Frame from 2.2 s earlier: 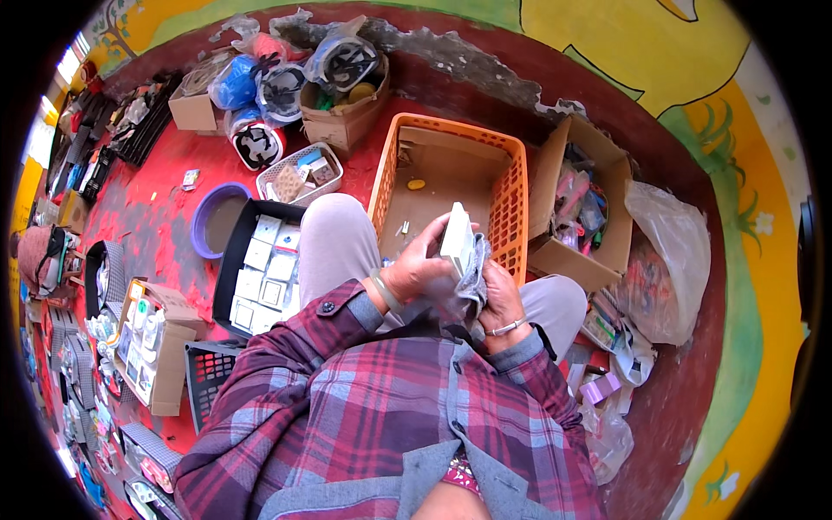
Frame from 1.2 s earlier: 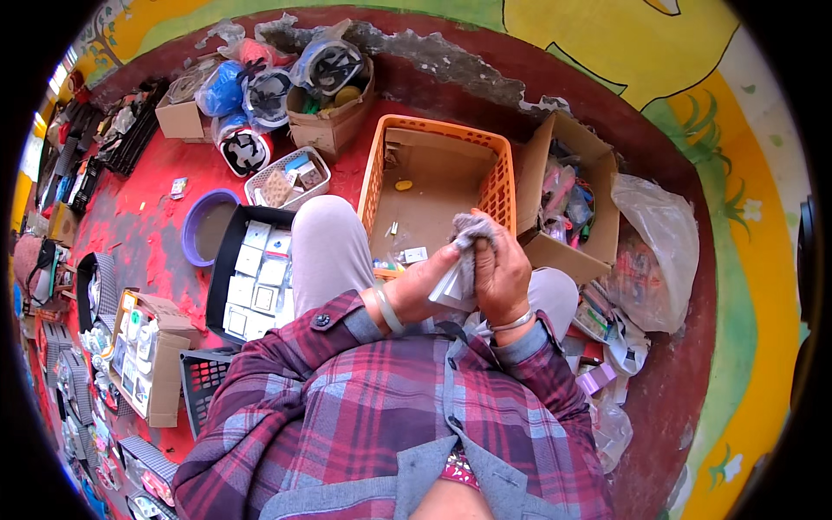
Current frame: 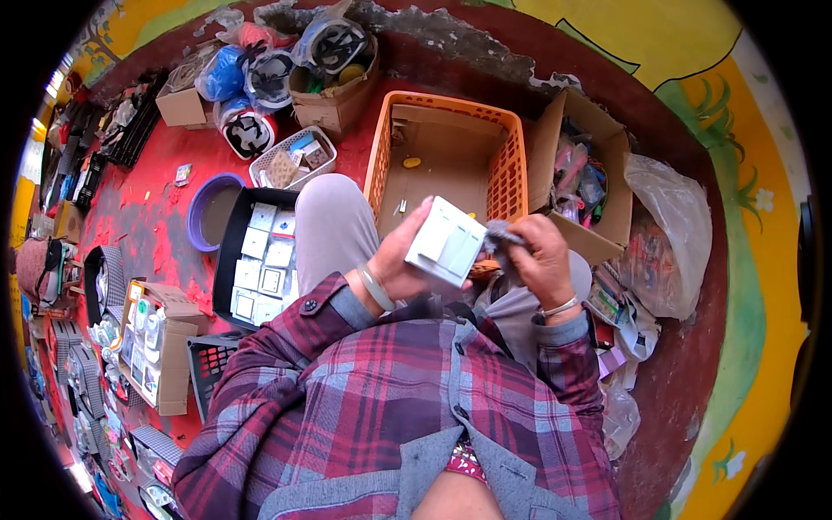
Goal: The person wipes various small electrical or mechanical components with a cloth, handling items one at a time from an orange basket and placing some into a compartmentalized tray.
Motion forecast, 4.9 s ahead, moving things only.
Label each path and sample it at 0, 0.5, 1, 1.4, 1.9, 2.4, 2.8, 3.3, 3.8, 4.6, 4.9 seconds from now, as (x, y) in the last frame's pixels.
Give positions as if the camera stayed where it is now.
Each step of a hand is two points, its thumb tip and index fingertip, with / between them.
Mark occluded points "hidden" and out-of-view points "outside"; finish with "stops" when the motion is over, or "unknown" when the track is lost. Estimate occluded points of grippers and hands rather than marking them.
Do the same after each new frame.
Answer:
white square light switch: (446, 242) (441, 221) (425, 213) (462, 229) (459, 240) (436, 223) (449, 237) (455, 252) (470, 246) (426, 222) (437, 232)
grey cloth: (502, 247) (431, 230) (494, 253) (433, 247) (503, 231) (452, 240) (499, 236) (482, 237) (465, 241) (520, 241) (494, 226)
left hand: (427, 199)/(476, 218) (413, 195)/(457, 208) (398, 181)/(447, 187) (432, 203)/(482, 221) (435, 204)/(479, 214) (402, 189)/(457, 197) (421, 198)/(472, 207) (439, 227)/(478, 223) (464, 267)/(478, 218) (394, 183)/(452, 190) (407, 196)/(452, 200)
right hand: (512, 241)/(511, 226) (429, 265)/(417, 234) (494, 255)/(498, 238) (442, 262)/(440, 248) (505, 219)/(510, 209) (464, 254)/(459, 241) (506, 231)/(508, 219) (491, 246)/(488, 234) (479, 255)/(479, 235) (534, 220)/(526, 207) (502, 216)/(498, 194)

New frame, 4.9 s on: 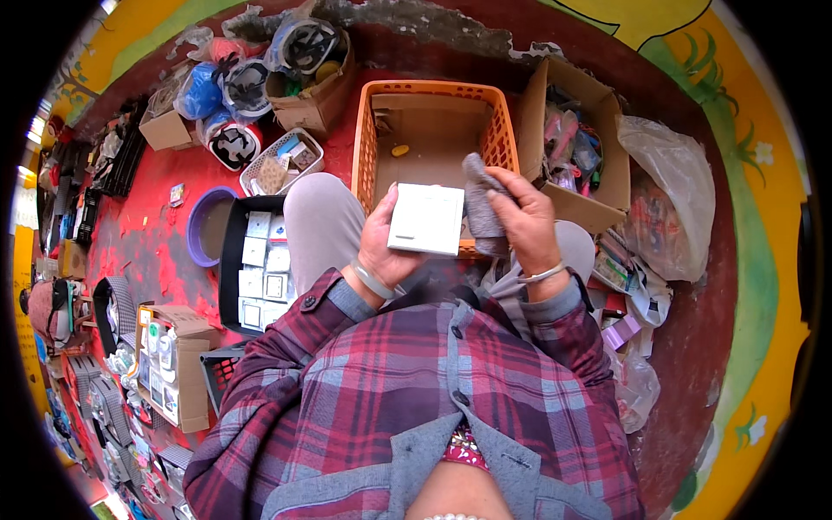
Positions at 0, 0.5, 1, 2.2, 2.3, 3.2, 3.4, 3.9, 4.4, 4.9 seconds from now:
white square light switch: (426, 218) (412, 208) (424, 208) (433, 212) (433, 213) (438, 222) (436, 221) (411, 201) (429, 218) (420, 221)
grey cloth: (484, 205) (441, 220) (427, 221) (491, 193) (415, 218) (508, 194) (502, 177) (410, 232) (498, 187) (477, 217)
left hand: (392, 185)/(438, 184) (380, 190)/(414, 178) (382, 185)/(426, 182) (416, 190)/(440, 190) (441, 221)/(453, 201) (411, 187)/(457, 194) (405, 184)/(455, 193) (382, 173)/(427, 176) (408, 199)/(454, 190) (403, 245)/(434, 171)
right hand: (491, 195)/(485, 173) (455, 231)/(442, 208) (433, 259)/(411, 240) (505, 182)/(477, 170) (419, 238)/(448, 180) (515, 183)/(514, 167) (502, 187)/(509, 160) (426, 260)/(400, 237) (506, 190)/(505, 166) (499, 223)/(492, 205)

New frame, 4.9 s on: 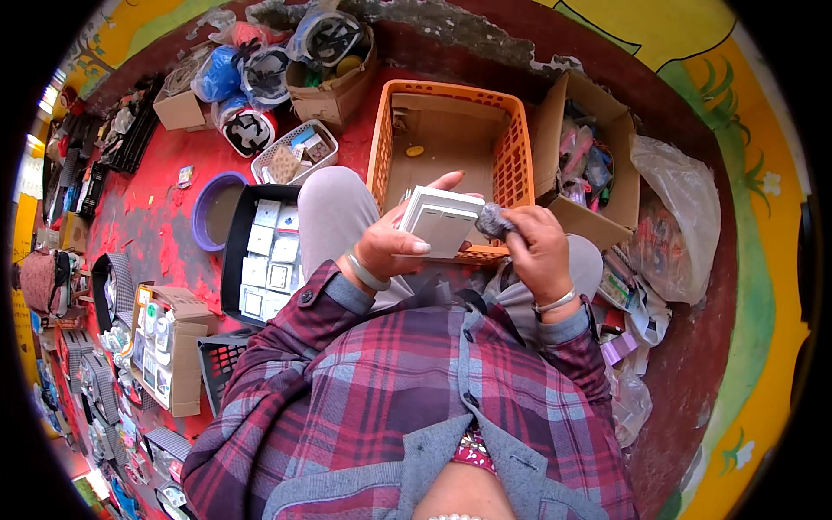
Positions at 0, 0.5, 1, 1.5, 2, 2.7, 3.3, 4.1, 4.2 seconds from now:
white square light switch: (441, 222) (452, 233) (447, 228) (454, 238) (452, 230) (427, 207) (459, 242) stops
grey cloth: (494, 224) (453, 227) (518, 218) (487, 230) (451, 202) (483, 262) (494, 284) stops
left hand: (424, 245)/(457, 175) (478, 266)/(487, 207) (435, 256)/(470, 184) (451, 257)/(480, 204) (427, 185)/(467, 186) (399, 170)/(448, 175) (437, 198)/(486, 215) (449, 202)/(479, 216) (445, 201)/(476, 216)
right hand: (515, 231)/(510, 214) (473, 241)/(470, 225) (537, 226)/(536, 208) (494, 234)/(488, 222) (465, 214)/(458, 187) (489, 230)/(479, 231) (479, 229)/(467, 217) stops

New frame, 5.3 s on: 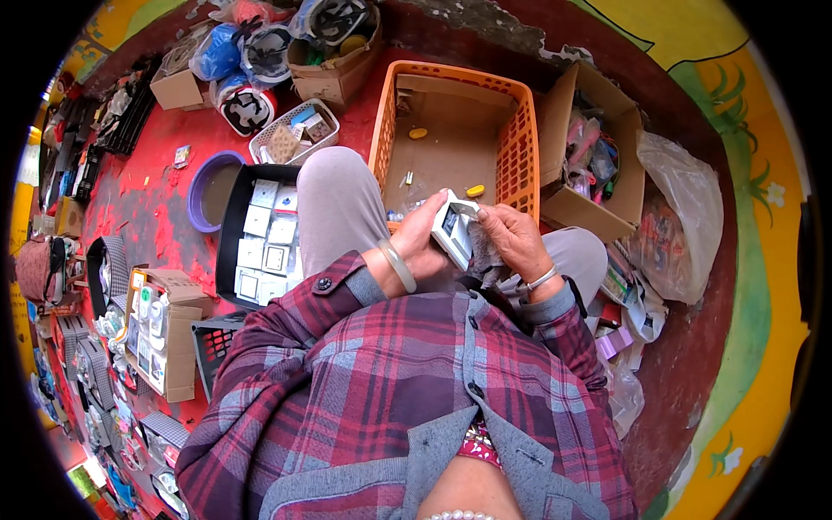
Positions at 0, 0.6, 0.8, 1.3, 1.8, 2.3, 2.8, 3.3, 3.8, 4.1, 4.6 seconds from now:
white square light switch: (455, 230) (457, 227) (459, 220) (465, 222) (478, 222) (475, 217) (472, 221) (473, 219) (470, 222) (469, 220) (463, 217)
left hand: (445, 191)/(470, 203) (451, 194)/(471, 204) (458, 207)/(476, 206) (453, 227)/(487, 194) (470, 209)/(480, 196) (471, 207)/(476, 189) (467, 202)/(475, 200) (471, 211)/(481, 194) (466, 199)/(479, 201) (465, 197)/(474, 199) (454, 186)/(471, 196)
right hand: (480, 216)/(472, 208) (458, 240)/(462, 217) (460, 239)/(462, 213) (502, 232)/(486, 228) (499, 235)/(490, 223) (495, 229)/(487, 221) (491, 231)/(483, 225) (496, 224)/(485, 220) (490, 228)/(481, 222) (487, 228)/(478, 220) (483, 233)/(480, 246)

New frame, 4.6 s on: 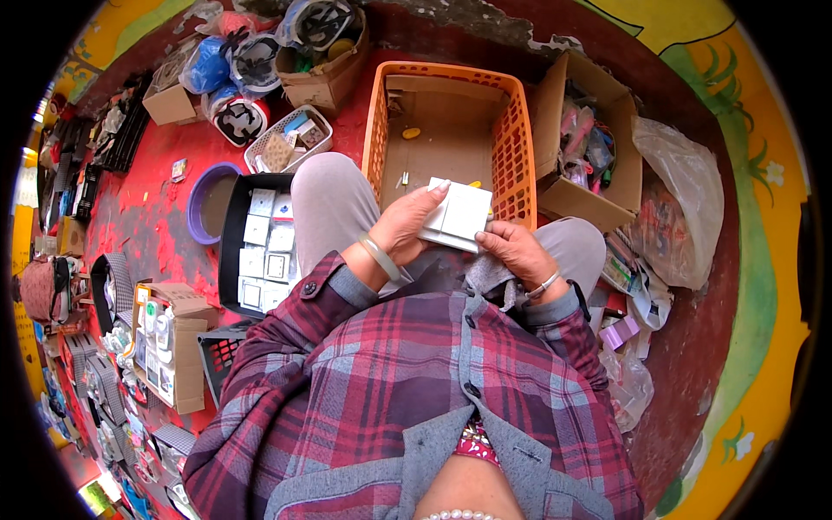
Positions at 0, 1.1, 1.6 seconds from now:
white square light switch: (456, 214) (459, 210) (472, 222)
left hand: (445, 184)/(462, 193) (463, 226)/(462, 187) (470, 231)/(473, 185)
right hand: (477, 230)/(475, 242) (476, 228)/(466, 233) (489, 244)/(480, 231)

